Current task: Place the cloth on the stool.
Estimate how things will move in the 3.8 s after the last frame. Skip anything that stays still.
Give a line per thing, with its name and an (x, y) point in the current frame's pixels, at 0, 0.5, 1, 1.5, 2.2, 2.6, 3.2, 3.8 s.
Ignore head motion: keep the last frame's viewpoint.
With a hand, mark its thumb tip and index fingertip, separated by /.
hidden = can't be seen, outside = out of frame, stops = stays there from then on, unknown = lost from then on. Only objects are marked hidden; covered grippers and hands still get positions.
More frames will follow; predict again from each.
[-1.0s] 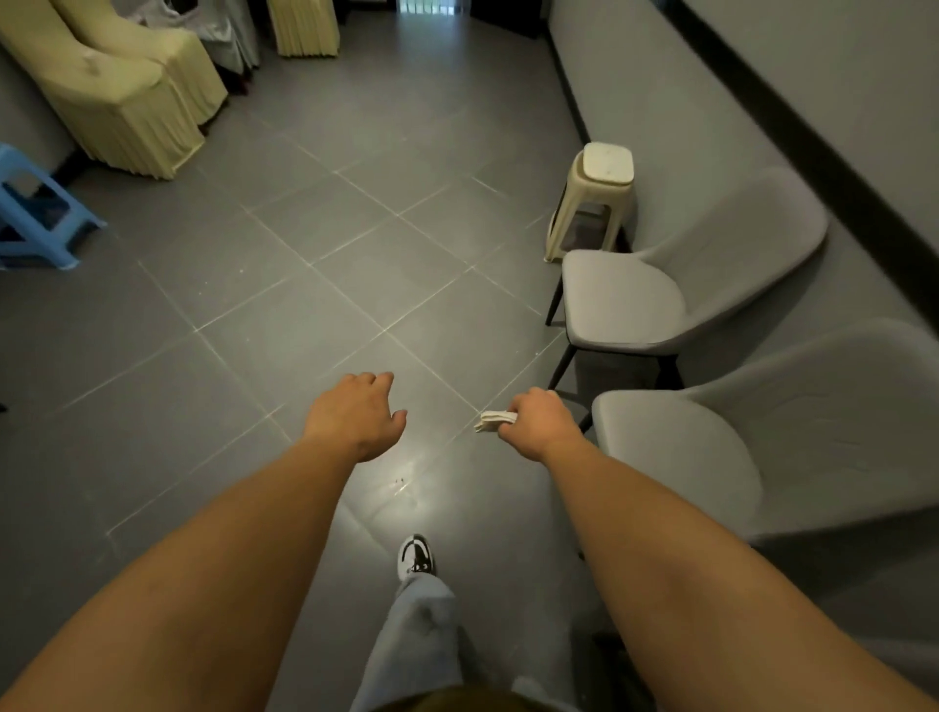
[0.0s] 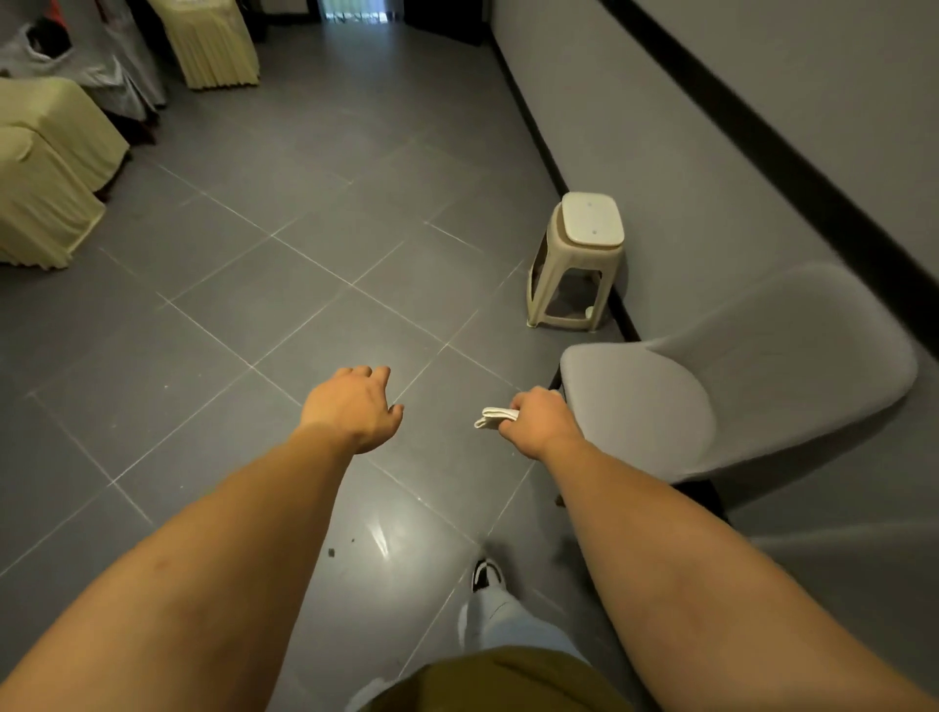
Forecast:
small folded white cloth: (496, 418) (478, 274) (490, 203) (539, 176) (589, 138) (590, 133) (611, 138) (609, 185)
left hand: (401, 401)/(382, 375) (428, 245)/(418, 228) (431, 171)/(428, 161) (487, 131)/(485, 122) (561, 101)/(567, 98) (578, 94)/(585, 94) (602, 101)/(613, 102) (590, 140)/(600, 142)
right hand: (505, 423)/(513, 421) (483, 274)/(493, 278) (489, 202)/(500, 210) (537, 175)/(549, 185) (585, 135)/(594, 148) (586, 125)/(593, 144) (609, 133)/(612, 148) (594, 180)/(620, 191)

